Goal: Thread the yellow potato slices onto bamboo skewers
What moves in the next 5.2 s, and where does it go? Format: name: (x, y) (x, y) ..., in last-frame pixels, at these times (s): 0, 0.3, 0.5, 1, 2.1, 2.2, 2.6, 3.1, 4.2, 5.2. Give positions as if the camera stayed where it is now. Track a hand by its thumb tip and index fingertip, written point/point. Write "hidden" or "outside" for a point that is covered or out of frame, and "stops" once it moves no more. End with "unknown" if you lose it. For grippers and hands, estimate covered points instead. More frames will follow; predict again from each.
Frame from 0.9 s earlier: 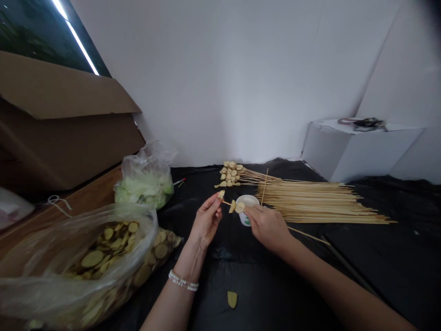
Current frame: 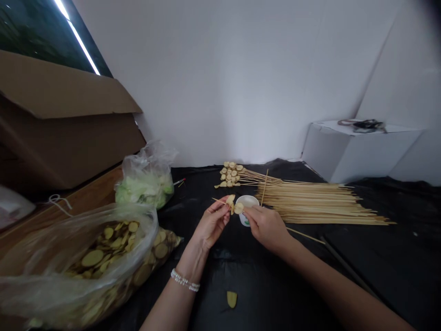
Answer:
left hand: (230, 207)/(229, 198) (230, 205)/(228, 197) (217, 198)/(221, 194) (216, 204)/(214, 194) (217, 203)/(215, 196) (217, 201)/(216, 195) (217, 200)/(217, 196) (212, 199)/(212, 195) (211, 201)/(210, 197) (212, 201)/(209, 199)

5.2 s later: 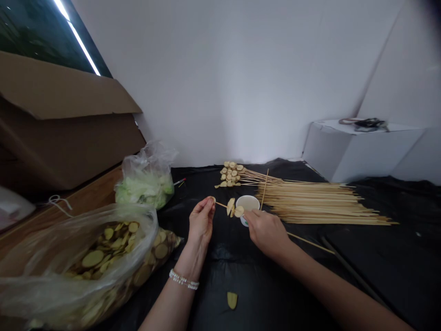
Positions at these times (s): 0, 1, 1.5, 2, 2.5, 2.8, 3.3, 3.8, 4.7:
bamboo skewer with potato slices: (274, 227) (276, 227) (267, 222) (268, 227) (267, 227) (268, 230) (268, 232) (268, 232) (264, 235)
left hand: (212, 201)/(210, 199) (214, 200)/(212, 198) (207, 199)/(210, 195) (210, 199)/(212, 196) (211, 200)/(214, 197) (213, 200)/(215, 197) (215, 200)/(216, 198) (212, 197)/(216, 197) (219, 198)/(221, 197)
right hand: (247, 218)/(246, 221) (250, 218)/(248, 220) (248, 216)/(249, 221) (248, 218)/(247, 225) (247, 218)/(247, 224) (247, 220)/(247, 226) (247, 221)/(247, 228) stops

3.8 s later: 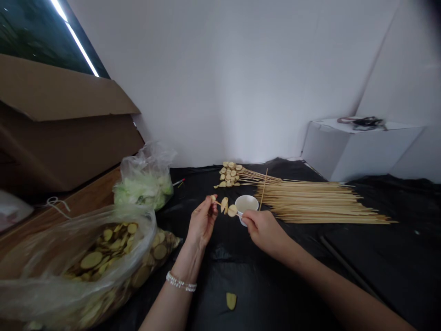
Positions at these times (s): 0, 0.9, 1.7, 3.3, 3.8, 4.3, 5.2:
bamboo skewer with potato slices: (266, 232) (262, 235) (261, 235) (280, 214) (276, 215) (274, 215) (270, 219)
yellow potato slice: (224, 204) (224, 203) (224, 201) (245, 186) (242, 187) (235, 190) (228, 201)
small yellow potato slice: (214, 199) (217, 200) (217, 200) hidden (234, 185) (227, 190) (221, 200)
right hand: (245, 219)/(245, 228) (243, 221)/(244, 231) (241, 219)/(242, 228) (256, 200)/(257, 199) (254, 201)/(254, 200) (253, 205)/(249, 207) (248, 213)/(244, 214)

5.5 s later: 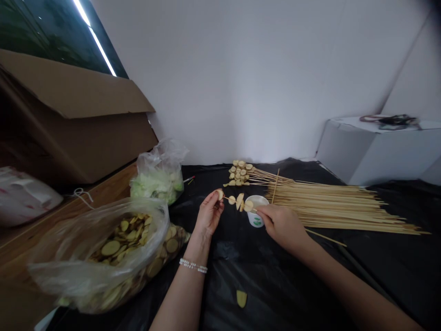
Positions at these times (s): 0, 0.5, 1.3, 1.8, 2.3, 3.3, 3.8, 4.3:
left hand: (220, 193)/(219, 190) (223, 195)/(221, 191) (220, 193)/(221, 193) (223, 193)/(223, 194) (225, 194)/(225, 194) (228, 194)/(228, 195) (225, 193)/(226, 194) (225, 193)/(225, 192)

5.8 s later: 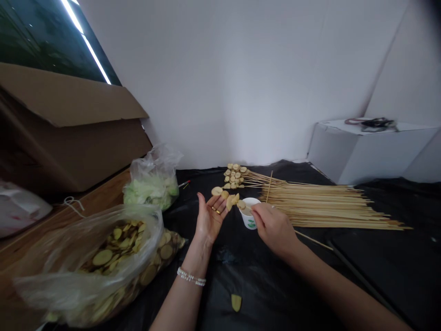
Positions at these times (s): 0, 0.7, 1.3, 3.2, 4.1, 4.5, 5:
bamboo skewer with potato slices: (273, 220) (272, 219) (270, 220) hidden (259, 182) hidden hidden
white paper cup: (251, 213) (251, 213) (251, 213) (249, 213) (250, 212) (242, 208) (239, 207)
left hand: (201, 192)/(221, 194) (221, 196)/(228, 195) (221, 197)/(231, 193) (252, 222)/(241, 197) (253, 222)/(242, 197) (248, 217)/(235, 192) (240, 216)/(226, 187)

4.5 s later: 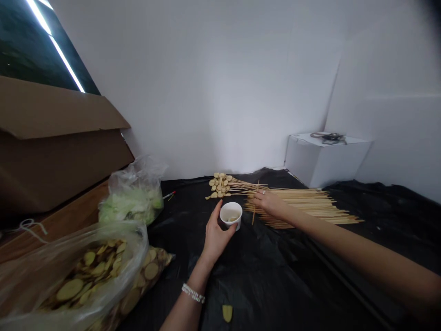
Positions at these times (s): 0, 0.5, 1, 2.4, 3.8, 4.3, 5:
white paper cup: (231, 216) (228, 215) (233, 217) (206, 213) outside outside (182, 266)
bare bamboo skewer: (255, 204) (263, 219) (264, 224) (269, 243) (248, 259) (250, 264) (250, 252)
left hand: (236, 225)/(223, 201) (229, 225)/(215, 197) (233, 226)/(220, 199) (217, 221)/(201, 199) outside unknown
right hand: (259, 204)/(255, 205) (244, 196)/(244, 200) (242, 209)/(245, 217) (244, 211)/(247, 216) (244, 215)/(250, 221) stops

